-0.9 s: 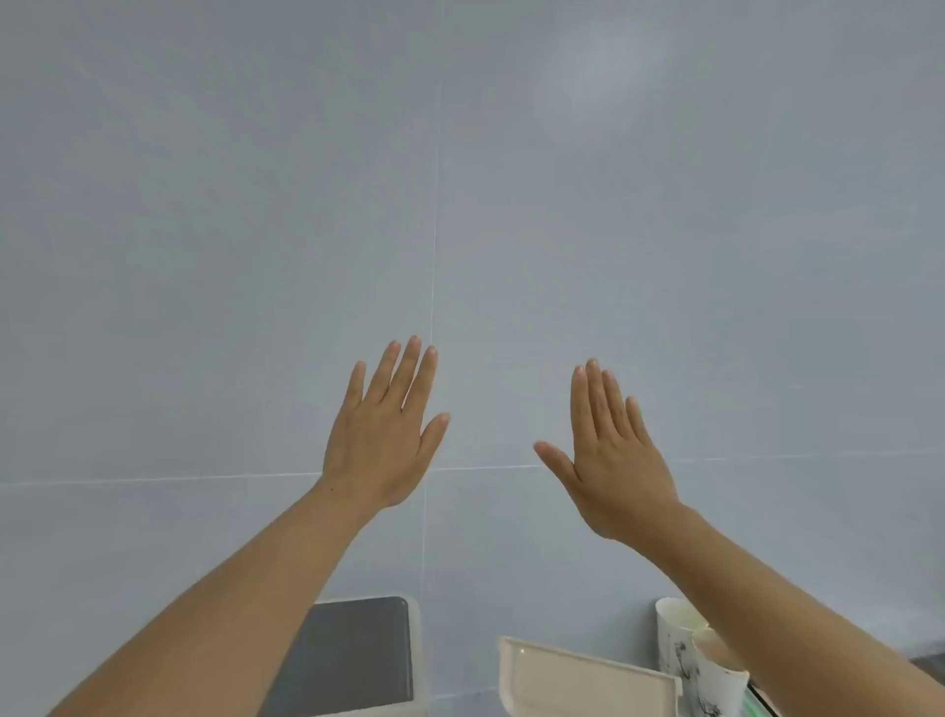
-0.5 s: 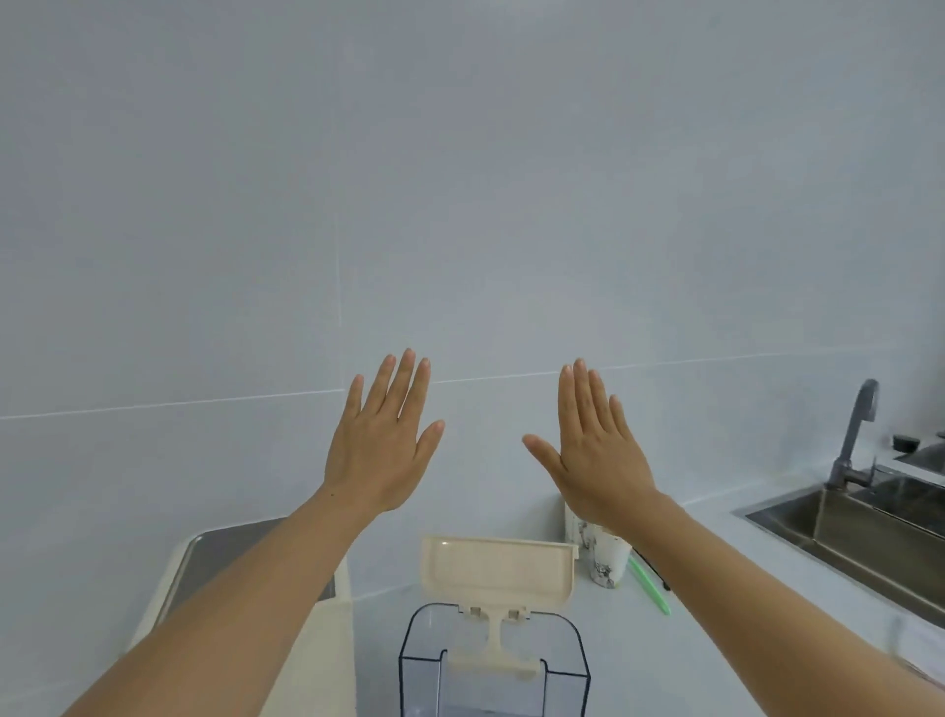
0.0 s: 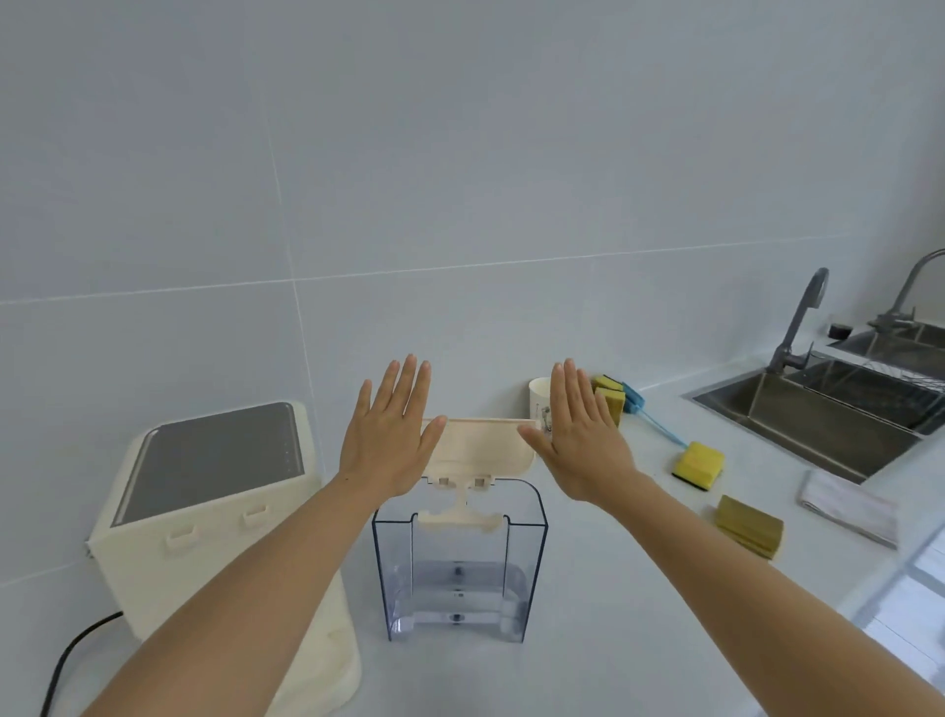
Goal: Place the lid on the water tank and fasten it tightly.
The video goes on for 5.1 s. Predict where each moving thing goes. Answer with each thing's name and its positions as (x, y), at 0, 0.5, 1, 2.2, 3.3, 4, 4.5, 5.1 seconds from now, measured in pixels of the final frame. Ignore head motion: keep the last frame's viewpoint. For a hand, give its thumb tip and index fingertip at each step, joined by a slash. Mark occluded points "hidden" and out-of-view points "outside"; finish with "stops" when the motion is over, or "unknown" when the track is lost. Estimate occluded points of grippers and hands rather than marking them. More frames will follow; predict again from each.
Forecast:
clear plastic water tank: (459, 569) (459, 569) (459, 569) (459, 569) (453, 584) (463, 611) (464, 622) (466, 640)
cream water tank lid: (477, 448) (477, 448) (461, 447) (462, 497) (455, 501) (462, 516) (464, 518) (458, 505)
left hand: (437, 417)/(417, 358) (420, 448)/(390, 406) (402, 427)/(396, 443) (378, 494)/(377, 524) (402, 508)/(379, 518) (414, 462)/(409, 463) (442, 458)/(423, 432) (508, 566)/(484, 554)
right hand: (521, 421)/(560, 363) (505, 469)/(540, 417) (508, 431)/(537, 429) (538, 507)/(526, 498) (509, 490)/(504, 485) (474, 548)/(517, 551) (481, 473)/(503, 454) (421, 471)/(414, 469)

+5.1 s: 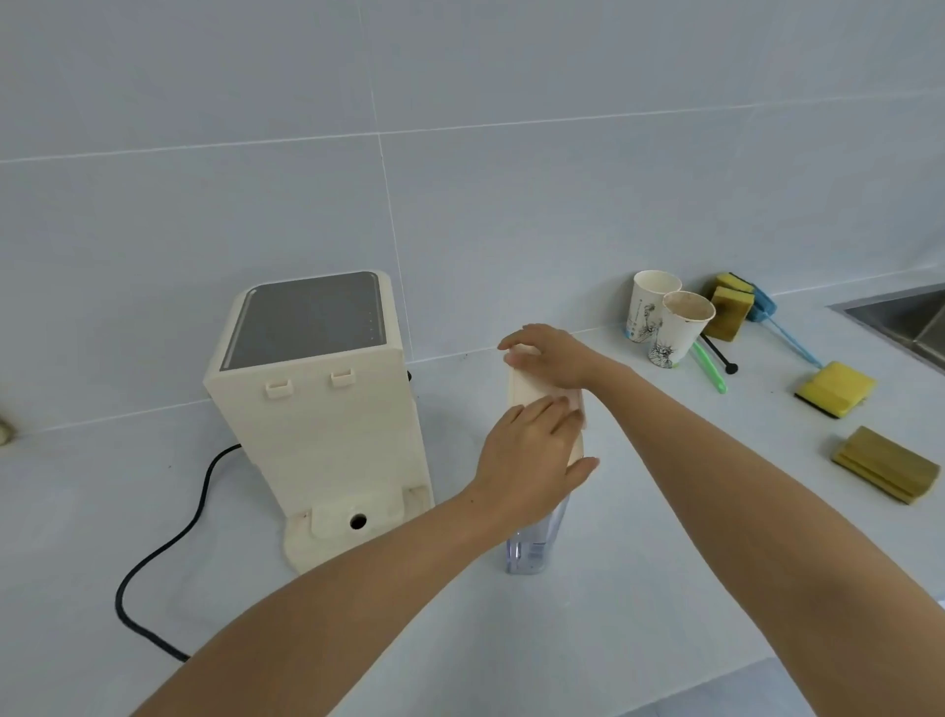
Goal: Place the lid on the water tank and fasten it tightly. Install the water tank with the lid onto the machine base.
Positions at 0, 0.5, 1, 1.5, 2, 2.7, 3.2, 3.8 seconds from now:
clear plastic water tank: (537, 520) (532, 480) (531, 473) (530, 477) (530, 473) (399, 451) (393, 445) (315, 438)
cream water tank lid: (542, 393) (528, 398) (535, 395) (538, 397) (539, 394) (395, 365) (387, 337) (312, 332)
left hand: (592, 462)/(565, 446) (522, 456)/(524, 444) (468, 426)/(464, 409) (485, 423)/(457, 346) (495, 475)/(474, 400) (355, 473)/(331, 419) (345, 469)/(343, 412) (267, 452)/(248, 409)
right hand: (505, 354)/(497, 352) (538, 355)/(542, 353) (575, 380)/(588, 369) (586, 388)/(623, 345) (571, 487)/(608, 418) (444, 460)/(465, 386) (454, 452)/(470, 384) (380, 450)/(387, 389)

